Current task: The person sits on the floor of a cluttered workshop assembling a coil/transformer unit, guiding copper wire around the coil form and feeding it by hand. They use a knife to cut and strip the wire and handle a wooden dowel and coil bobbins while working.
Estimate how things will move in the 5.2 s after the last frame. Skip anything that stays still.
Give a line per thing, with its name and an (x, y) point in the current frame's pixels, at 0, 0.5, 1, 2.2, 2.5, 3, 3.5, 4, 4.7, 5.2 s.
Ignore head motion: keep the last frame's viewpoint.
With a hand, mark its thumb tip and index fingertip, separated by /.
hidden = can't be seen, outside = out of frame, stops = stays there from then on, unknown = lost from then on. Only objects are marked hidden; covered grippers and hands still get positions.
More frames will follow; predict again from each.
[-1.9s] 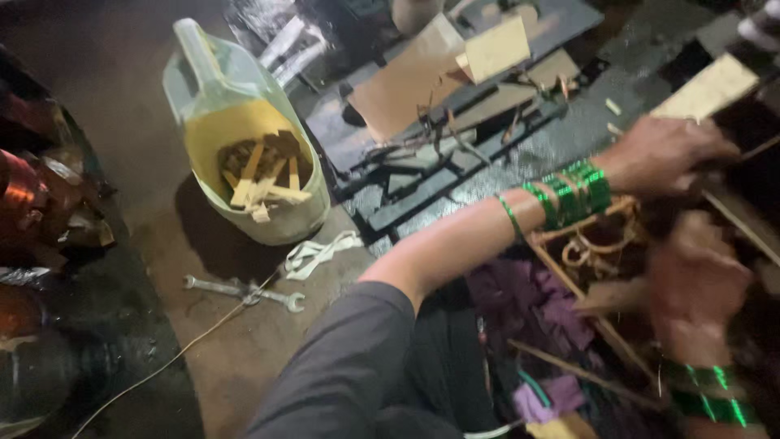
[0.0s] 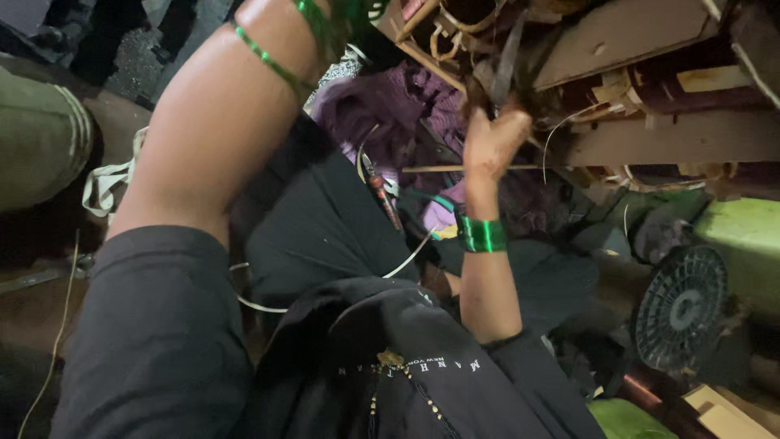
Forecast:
dark-bladed knife: (502, 78) (477, 122) (455, 177) hidden hidden hidden hidden hidden hidden hidden
small teal-handled cutters: hidden (425, 203) (425, 203) (431, 160) (430, 162) (476, 168) (528, 192) (458, 237) (440, 236) (434, 223)
long white insulating sleeve: (408, 259) (408, 259) (408, 259) (408, 259) (408, 259) (432, 258) (397, 250) (403, 272) (391, 283) (385, 283)
right hand: (482, 98)/(499, 107) (447, 129)/(438, 127) (431, 193)/(419, 190) (417, 186)/(407, 161) (408, 179)/(401, 171) (453, 170)/(444, 169) (504, 184)/(495, 185) (437, 241)/(434, 223) (420, 244)/(423, 231) (424, 208)/(414, 188)

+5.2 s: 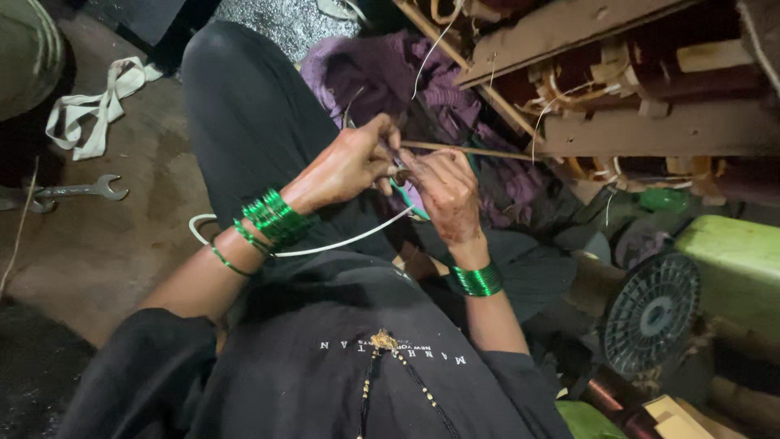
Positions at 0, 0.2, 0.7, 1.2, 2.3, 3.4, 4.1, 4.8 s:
short white sleeve piece: (402, 162) (407, 151) (437, 148) (451, 147) (431, 126) (467, 4) outside hidden
short thin coil lead wire: (428, 56) (428, 56) (471, 62) hidden (453, 60) (446, 81) (471, 34) hidden
left hand: (389, 166)/(394, 149) (381, 108)/(383, 93) outside unknown
right hand: (409, 177)/(400, 153) (423, 161)/(418, 145) (444, 126)/(446, 117) (461, 124)/(465, 111) (438, 101)/(447, 84) (460, 35)/(474, 26) outside outside

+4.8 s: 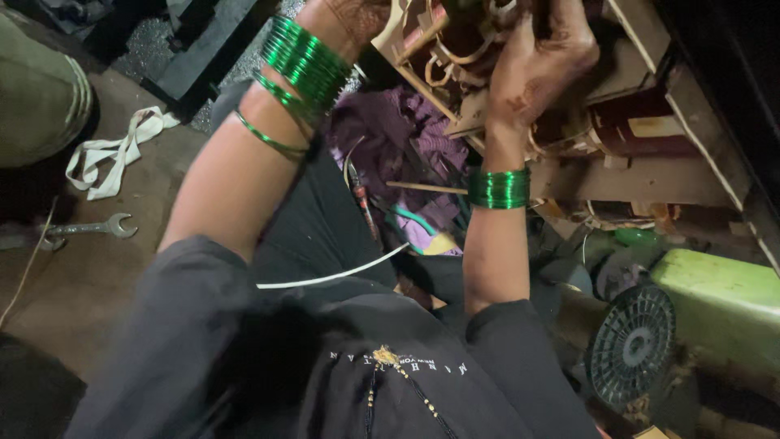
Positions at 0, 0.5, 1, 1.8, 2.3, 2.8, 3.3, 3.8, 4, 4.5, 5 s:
short white sleeve piece: hidden hidden hidden hidden hidden hidden (508, 12) outside (509, 11) hidden hidden
short thin coil lead wire: hidden hidden hidden hidden hidden hidden (488, 96) outside outside outside outside
right hand: outside (528, 13)/(524, 4) (533, 16)/outside (525, 22)/outside outside (498, 26)/(513, 1) (550, 1)/outside (535, 15)/(522, 22) (500, 15)/outside outside (511, 14)/(513, 9)

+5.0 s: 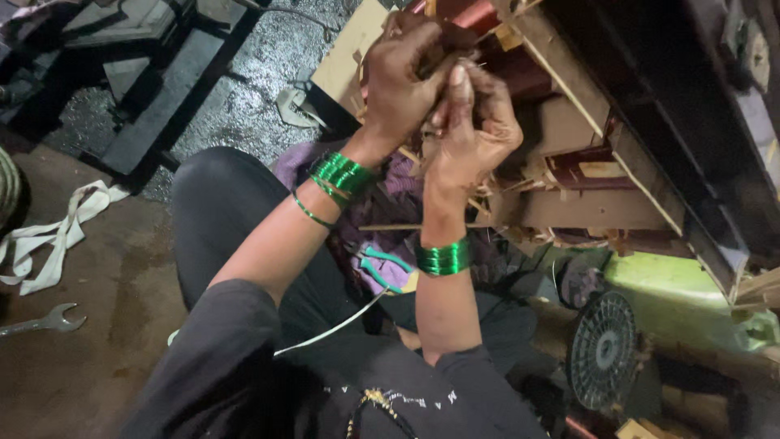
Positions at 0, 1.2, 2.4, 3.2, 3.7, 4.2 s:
short thin coil lead wire: (480, 63) hidden (503, 54) (480, 44) (482, 41) (485, 38)
left hand: (460, 54)/(459, 35) (459, 46)/(459, 37) (467, 56)/(455, 37) (460, 56)/(457, 42) (467, 52)/(458, 27) (475, 30)/(466, 15)
right hand: (464, 80)/(464, 73) (479, 78)/(481, 63) (497, 70)/(480, 62) (491, 53)/(489, 41) (498, 58)/(494, 67) (496, 62)/(495, 41)

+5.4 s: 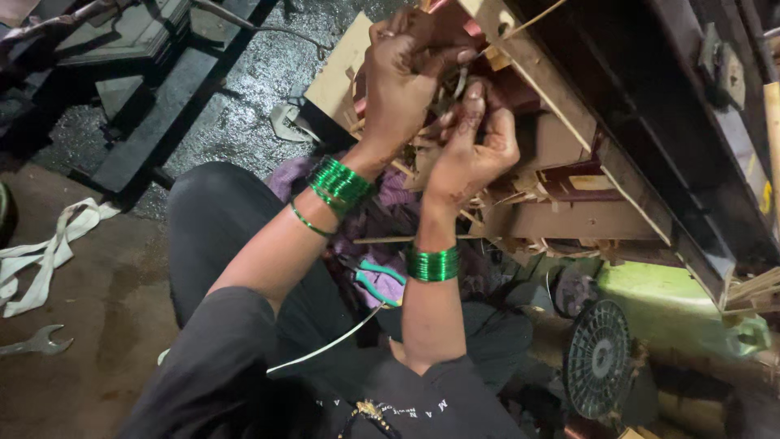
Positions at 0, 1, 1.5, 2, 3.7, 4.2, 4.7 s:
short white sleeve piece: (461, 83) (462, 78) (445, 80) (428, 81) hidden hidden (440, 83)
short thin coil lead wire: hidden (474, 58) (466, 61) (456, 64) hidden hidden hidden
left hand: (459, 58)/(453, 45) (467, 48)/(465, 34) (458, 66)/(469, 48) (458, 69)/(441, 49) unknown
right hand: (476, 89)/(473, 81) (476, 87)/(486, 63) (477, 75)/(474, 67) (458, 78)/(465, 80) (397, 239)/(403, 222) (409, 247)/(412, 231) (387, 251)/(360, 260)

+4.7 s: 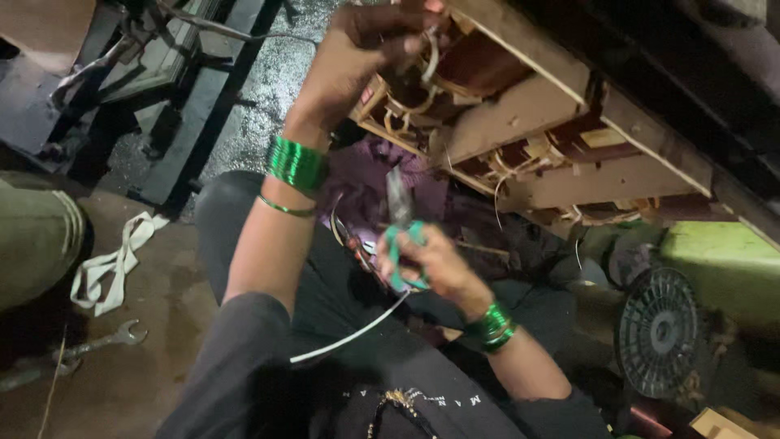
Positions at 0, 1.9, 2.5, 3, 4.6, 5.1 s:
large teal-handled pliers: (402, 234) (431, 209) (362, 88) (370, 43) (444, 285) (444, 285)
left hand: (407, 45)/(413, 25) (362, 32)/(343, 25) (401, 68)/(393, 41) (329, 40)/(350, 22) outside unknown
right hand: (400, 234)/(377, 245) (420, 220)/(433, 211) (379, 102)/(339, 73) (404, 50)/(372, 16) outside outside

